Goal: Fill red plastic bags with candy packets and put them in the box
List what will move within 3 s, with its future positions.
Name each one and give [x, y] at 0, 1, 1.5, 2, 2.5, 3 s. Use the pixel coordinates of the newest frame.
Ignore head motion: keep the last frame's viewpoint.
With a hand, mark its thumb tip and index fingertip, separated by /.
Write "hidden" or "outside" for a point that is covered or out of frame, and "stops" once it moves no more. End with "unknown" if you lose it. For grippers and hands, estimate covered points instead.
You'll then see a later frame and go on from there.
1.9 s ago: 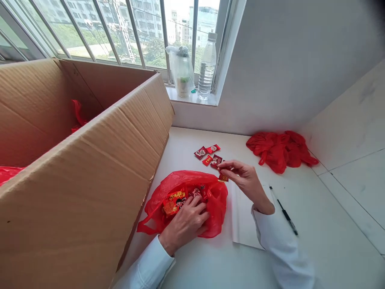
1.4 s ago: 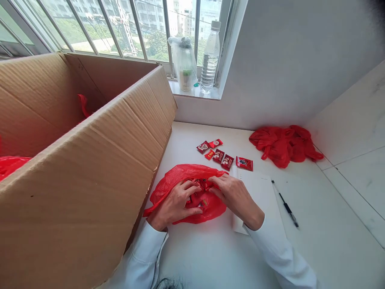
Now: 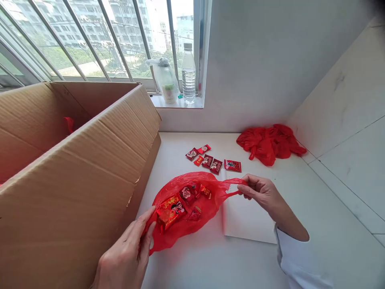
red plastic bag: [185, 209] [203, 192] [194, 195] [205, 192] [217, 189] [209, 196]
left hand: [153, 227]/[156, 209] [160, 143]/[156, 141] [172, 233]/[128, 209] [188, 168]/[190, 184] [219, 197]/[200, 154] unknown
right hand: [237, 185]/[240, 192] [273, 150]/[274, 153] [256, 157]/[255, 157] [249, 161]/[247, 155] [212, 181]/[208, 180] [210, 165]/[203, 166]

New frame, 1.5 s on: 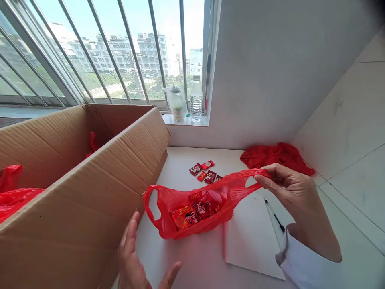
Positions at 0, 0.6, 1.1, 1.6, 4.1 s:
red plastic bag: [196, 210] [206, 209] [217, 206] [209, 212] [181, 226]
left hand: [172, 249]/[136, 219] [191, 183]/[192, 199] [220, 215]/[203, 171] unknown
right hand: [256, 177]/[256, 176] [248, 181]/[247, 175] [212, 198]/[207, 196] [212, 182]/[205, 182] [199, 217]/[195, 217]

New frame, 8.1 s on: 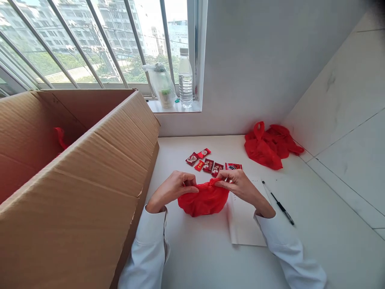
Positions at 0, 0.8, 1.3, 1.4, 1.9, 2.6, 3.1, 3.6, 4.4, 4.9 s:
red plastic bag: [203, 199] [203, 203] [203, 201] [204, 200] [204, 203] [206, 202] [212, 191] [208, 200] [201, 205] [197, 201]
left hand: [198, 189]/[191, 193] [206, 194]/[207, 192] [201, 184]/[190, 189] [199, 184]/[185, 187] [204, 187]/[189, 192] [204, 183]/[210, 188] [193, 161]/[190, 165] [191, 178]/[193, 163] [182, 203]/[184, 205] [184, 201]/[176, 211]
right hand: [216, 182]/[219, 188] [211, 189]/[213, 188] [222, 181]/[227, 189] [227, 181]/[232, 189] [209, 190]/[208, 187] [219, 188]/[219, 191] [234, 181]/[226, 180] [227, 205]/[218, 184] [208, 195]/[215, 200] [223, 208]/[214, 195]

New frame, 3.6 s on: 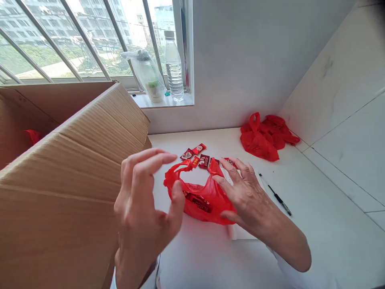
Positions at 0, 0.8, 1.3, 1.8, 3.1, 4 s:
red plastic bag: [203, 201] [196, 205] [191, 202] [191, 203] [196, 204] [200, 202]
dark red candy packet: hidden hidden hidden [197, 212] [196, 213] [215, 163]
left hand: [180, 183]/[180, 166] [176, 205]/[177, 207] [177, 204]/[168, 216] [172, 207]/[179, 197] [184, 198]/[184, 199] [173, 189]/[176, 196]
right hand: [223, 204]/[213, 183] [203, 194]/[211, 198] [219, 206]/[210, 193] [217, 214]/[209, 193] [205, 209]/[204, 219] [213, 164]/[210, 161]

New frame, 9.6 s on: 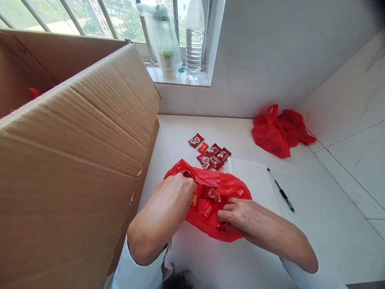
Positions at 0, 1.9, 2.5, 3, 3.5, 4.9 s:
red plastic bag: [211, 202] [208, 195] [208, 195] [208, 194] [205, 195] [207, 189]
left hand: [183, 194]/[185, 202] [180, 196]/[180, 210] [187, 191]/[181, 204] [185, 188]/[183, 206] [185, 191]/[185, 209] unknown

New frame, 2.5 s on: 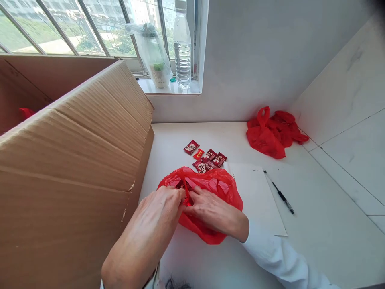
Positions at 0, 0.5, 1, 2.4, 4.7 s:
red plastic bag: [205, 204] [204, 203] [202, 205] [203, 198] [228, 222]
right hand: [195, 210]/[191, 214] [198, 197]/[194, 203] [215, 199]/[215, 202] [230, 168]/[223, 159] [291, 190]/[316, 196]

